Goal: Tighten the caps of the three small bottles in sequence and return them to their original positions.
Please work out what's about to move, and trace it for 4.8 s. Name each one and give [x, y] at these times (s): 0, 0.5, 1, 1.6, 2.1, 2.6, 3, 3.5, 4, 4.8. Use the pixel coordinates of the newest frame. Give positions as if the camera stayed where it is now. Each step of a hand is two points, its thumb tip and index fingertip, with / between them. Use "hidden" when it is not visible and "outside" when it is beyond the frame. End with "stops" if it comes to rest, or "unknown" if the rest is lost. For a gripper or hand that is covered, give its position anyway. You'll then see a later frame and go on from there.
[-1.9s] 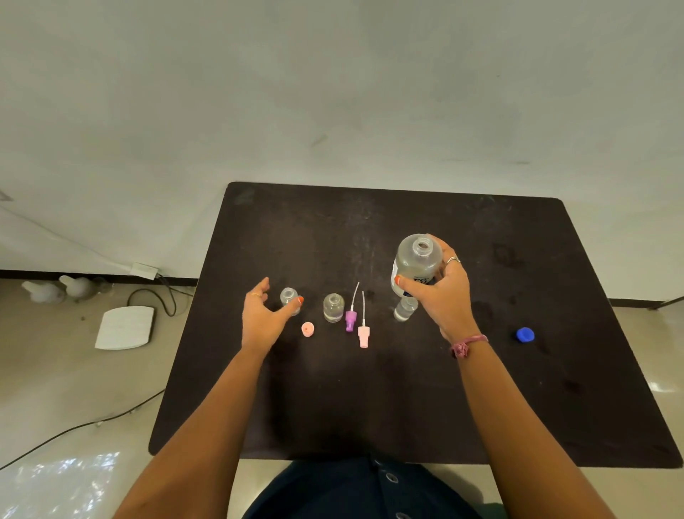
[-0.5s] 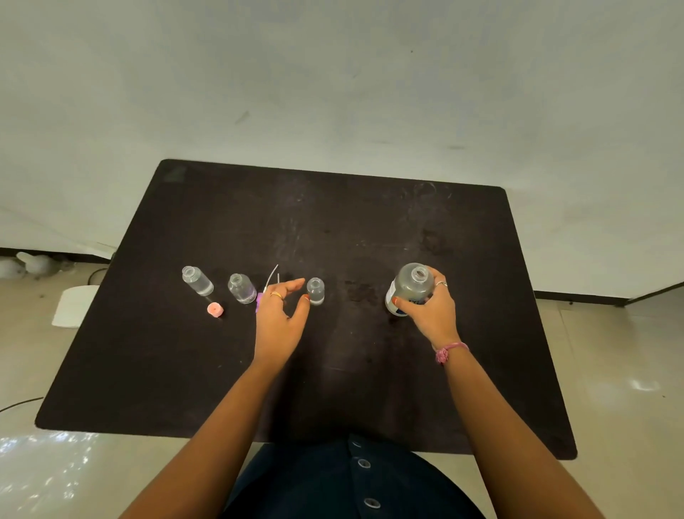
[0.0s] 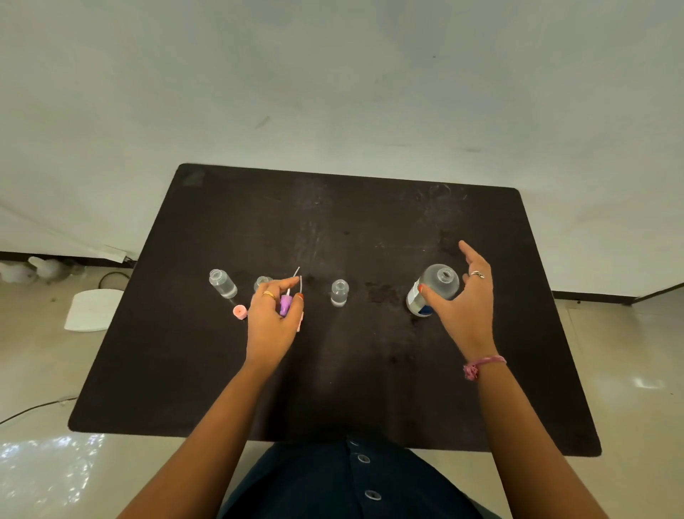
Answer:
small clear bottle: [223, 284] [223, 284] [223, 284] [221, 283] [203, 247] [183, 155] [180, 90] [175, 49] [177, 46] [186, 61]
pink screw cap: [239, 311] [239, 311] [239, 311] [235, 309] [246, 239] [223, 111] [170, 9] outside outside outside
left hand: [298, 296]/[298, 279] [217, 298]/[212, 278] [215, 300]/[196, 274] [224, 293]/[221, 272] [214, 258]/[197, 235] [196, 168]/[169, 140] [198, 104]/[158, 72] [193, 57]/[153, 22] [198, 54]/[150, 16] [204, 63]/[157, 28]
right hand: [419, 285]/[457, 244] [300, 296]/[308, 261] [236, 315]/[232, 297] [230, 303]/[231, 298] [242, 247]/[237, 228] [223, 122]/[226, 95] [182, 6]/outside outside outside outside

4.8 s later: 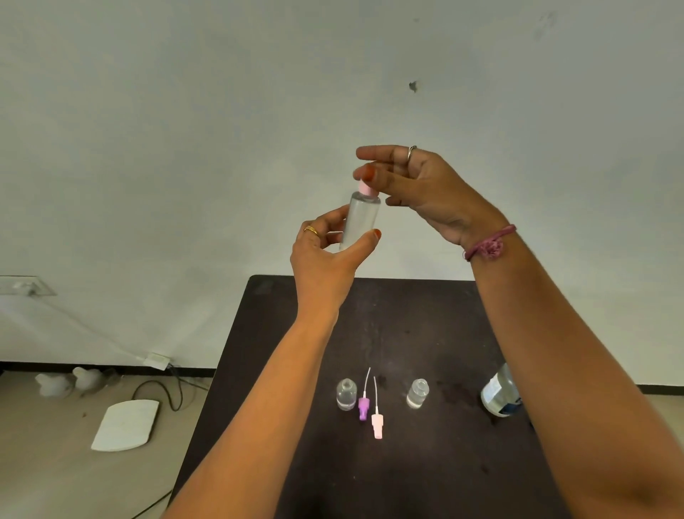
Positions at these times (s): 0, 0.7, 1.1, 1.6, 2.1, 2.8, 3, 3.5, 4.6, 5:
small clear bottle: [361, 222] [359, 228] [360, 232] [362, 236] [370, 241] [363, 249] [357, 246] [335, 264] [326, 272] [326, 275]
pink screw cap: [368, 184] [367, 190] [367, 196] [373, 203] [377, 209] [365, 215] [358, 216] [339, 243] [326, 262] [325, 261]
left hand: [376, 223]/[345, 204] [373, 230]/[342, 211] [373, 235]/[344, 216] [377, 238]/[347, 222] [383, 250]/[359, 232] [380, 254]/[355, 238] [371, 257]/[350, 240] [338, 276]/[322, 256] [296, 304]/[296, 298] [299, 308]/[299, 302]
right hand: [363, 177]/[359, 159] [376, 191]/[367, 163] [379, 194]/[365, 170] [373, 211]/[367, 179] [384, 207]/[363, 191] [361, 215]/[362, 202] [361, 241]/[365, 216] [328, 267]/[339, 257] [320, 274]/[329, 269] [326, 278]/[336, 268]

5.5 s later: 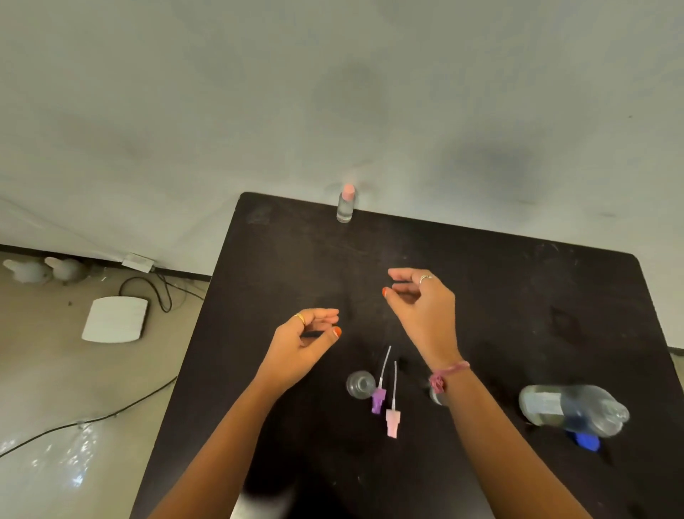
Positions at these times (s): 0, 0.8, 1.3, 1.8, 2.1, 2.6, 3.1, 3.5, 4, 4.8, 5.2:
small clear bottle with purple print: [361, 384] [360, 386] [358, 384] [346, 380] [352, 377] [450, 378] [581, 348] [673, 325] outside outside outside
purple spray cap with tube: [378, 400] [376, 410] [374, 407] [377, 392] [402, 393] [564, 332] outside outside outside outside outside
left hand: [336, 330]/[337, 311] [363, 412]/[353, 360] [365, 401]/[358, 362] [356, 400]/[347, 360] [366, 398]/[352, 358] [468, 399]/[460, 349] [612, 375]/[609, 321] outside outside outside outside
right hand: [386, 291]/[389, 273] [380, 418]/[371, 398] [380, 410]/[374, 402] [384, 408]/[371, 396] [401, 413]/[399, 388] [585, 361]/[584, 328] outside unknown

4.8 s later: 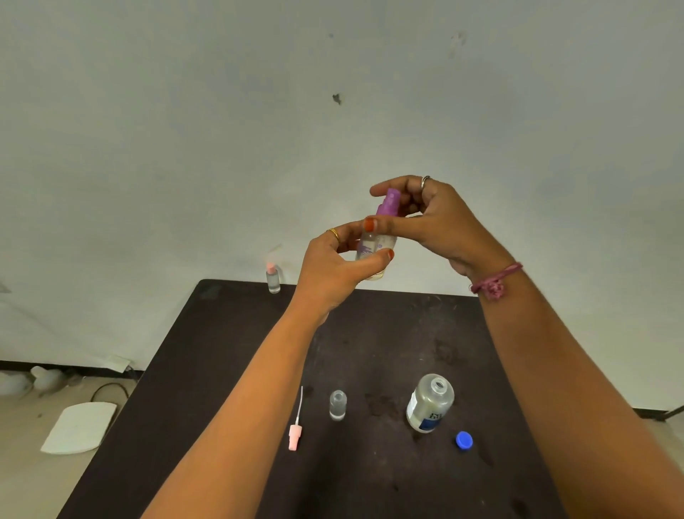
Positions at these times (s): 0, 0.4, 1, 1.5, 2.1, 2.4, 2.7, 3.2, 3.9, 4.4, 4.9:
small clear bottle with purple print: [375, 248] [370, 251] [367, 251] [371, 241] [363, 235] [354, 241] [346, 241] [324, 248] [298, 279] stops
purple spray cap with tube: [389, 204] [382, 208] [375, 209] [384, 197] [375, 188] [365, 196] [353, 194] [330, 218] [300, 265] [295, 273] [295, 269]
left hand: [387, 248]/[373, 223] [383, 247]/[367, 221] [377, 247]/[363, 222] [382, 263]/[370, 232] [362, 260]/[362, 240] [355, 266]/[351, 247] [343, 264]/[346, 246] [317, 271]/[327, 256] [260, 299]/[260, 297] [245, 306]/[246, 303] [245, 310]/[247, 306]
right hand: [369, 222]/[371, 191] [379, 231]/[376, 195] [371, 225]/[370, 193] [382, 208]/[368, 190] [366, 200]/[362, 183] [351, 203]/[356, 189] [338, 206]/[347, 188] [312, 256]/[326, 240] [288, 282]/[301, 274] stops

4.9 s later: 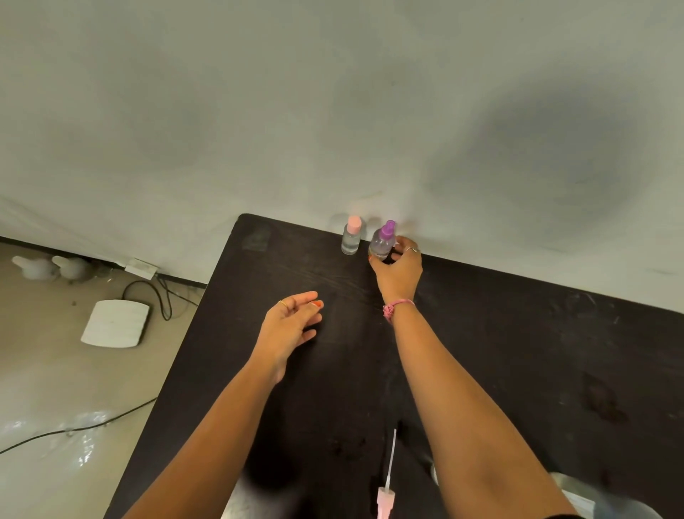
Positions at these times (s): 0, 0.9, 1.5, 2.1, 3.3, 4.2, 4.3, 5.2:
small slim clear bottle: [450, 480] [450, 480] [450, 480] [450, 479] [604, 465] outside outside outside
pink spray cap with tube: [385, 502] [385, 502] [380, 507] [555, 495] outside hidden hidden hidden
left hand: [317, 303]/[317, 293] [331, 432]/[339, 413] [362, 498]/[368, 474] outside/[444, 469] outside/[640, 464] outside outside outside
right hand: [370, 254]/[392, 239] [397, 463]/[377, 438] outside/[378, 515] outside/[568, 503] outside unknown

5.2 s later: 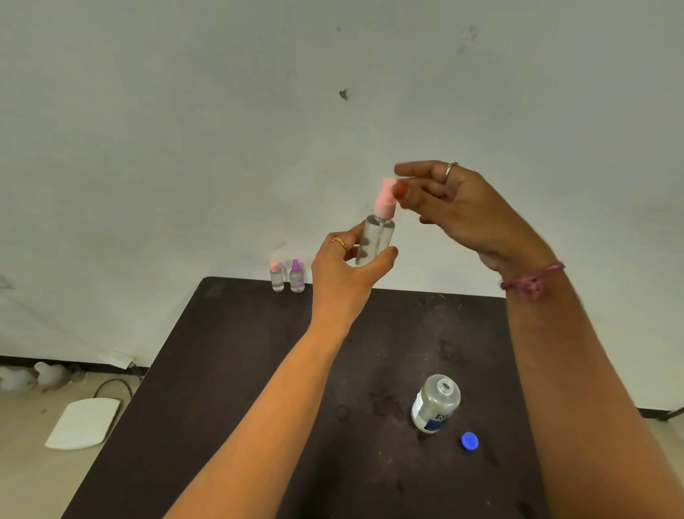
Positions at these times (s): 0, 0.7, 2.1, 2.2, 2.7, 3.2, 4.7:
small slim clear bottle: [374, 241] [364, 246] [359, 255] [360, 255] [368, 251] [360, 253] [319, 285]
pink spray cap with tube: [387, 199] [374, 207] [371, 220] [372, 218] [380, 210] [371, 212] [322, 274]
left hand: [391, 244]/[366, 222] [381, 247]/[355, 231] [379, 257]/[355, 239] [379, 257]/[355, 239] [362, 270]/[374, 259] [357, 273]/[357, 256] [267, 289]/[269, 285]
right hand: [395, 189]/[391, 178] [371, 220]/[370, 193] [359, 237]/[364, 216] [357, 234]/[366, 217] [374, 223]/[364, 206] [355, 222]/[357, 206] [312, 289]/[324, 284]

